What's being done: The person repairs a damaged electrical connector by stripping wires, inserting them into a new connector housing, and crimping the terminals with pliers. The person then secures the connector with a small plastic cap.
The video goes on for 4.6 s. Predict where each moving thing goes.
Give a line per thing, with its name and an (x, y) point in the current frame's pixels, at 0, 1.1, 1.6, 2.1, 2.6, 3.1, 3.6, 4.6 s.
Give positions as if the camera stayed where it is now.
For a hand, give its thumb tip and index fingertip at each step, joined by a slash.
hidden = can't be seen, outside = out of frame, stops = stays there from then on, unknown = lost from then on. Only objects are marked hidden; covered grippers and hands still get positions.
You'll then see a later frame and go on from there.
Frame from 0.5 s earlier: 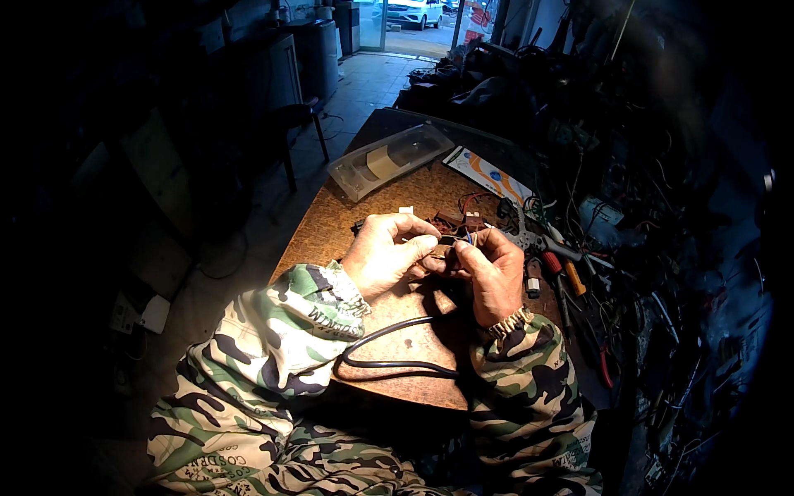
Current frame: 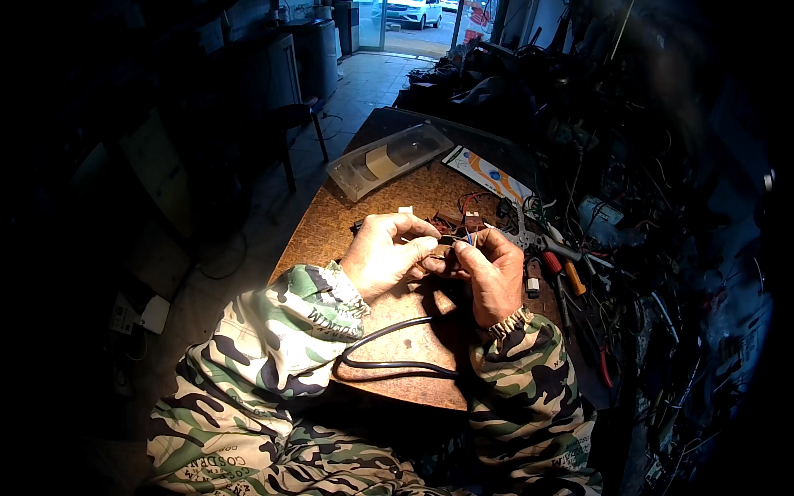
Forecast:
right hand: (460, 243)/(461, 247) (459, 241)/(460, 244) (453, 242)/(454, 242) (451, 244)/(453, 242) (448, 244)/(450, 243) (446, 249)/(448, 246) (445, 248)/(445, 246) (451, 256)/(449, 233)

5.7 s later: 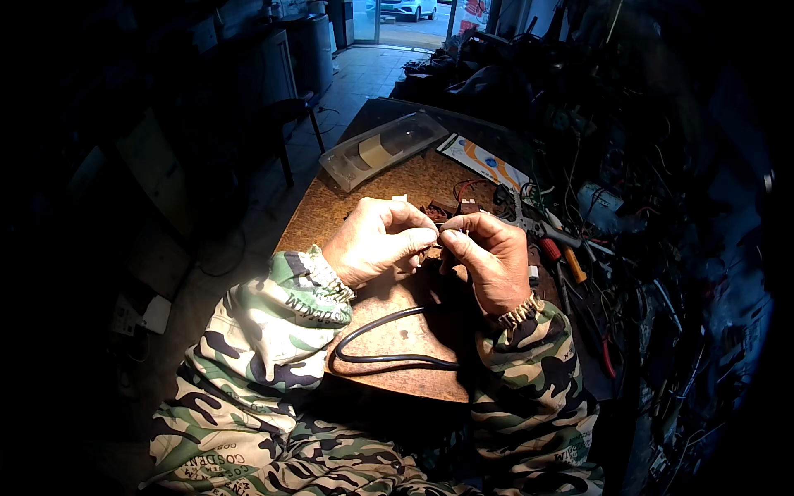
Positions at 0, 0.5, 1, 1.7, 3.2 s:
right hand: (446, 234)/(441, 231) (448, 233)/(444, 232) (450, 231)/(445, 230) (451, 229)/(447, 225) (449, 252)/(450, 244)

